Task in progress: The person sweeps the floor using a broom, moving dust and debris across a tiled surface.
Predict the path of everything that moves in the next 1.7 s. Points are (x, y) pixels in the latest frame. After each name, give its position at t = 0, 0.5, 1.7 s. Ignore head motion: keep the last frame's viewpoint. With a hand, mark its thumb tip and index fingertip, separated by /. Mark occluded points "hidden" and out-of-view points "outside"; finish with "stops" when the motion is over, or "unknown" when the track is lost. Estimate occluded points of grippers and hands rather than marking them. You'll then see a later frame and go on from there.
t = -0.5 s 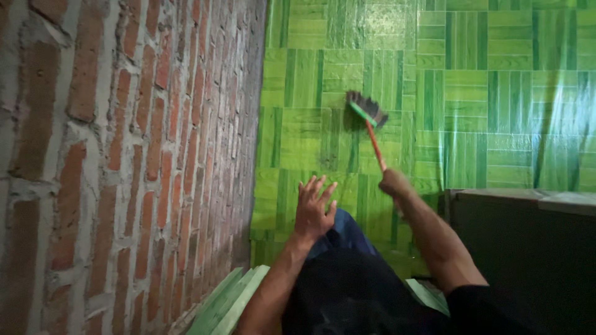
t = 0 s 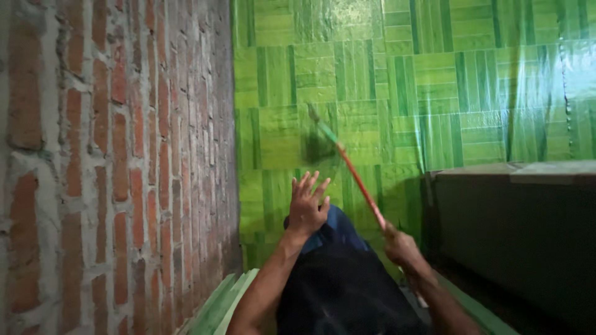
broom with red handle and green head: (361, 186) (366, 195) (341, 256)
left hand: (328, 199)/(328, 179) (326, 210)/(325, 191) (333, 297)/(343, 281)
right hand: (387, 237)/(387, 224) (374, 227)/(375, 224) (336, 298)/(343, 281)

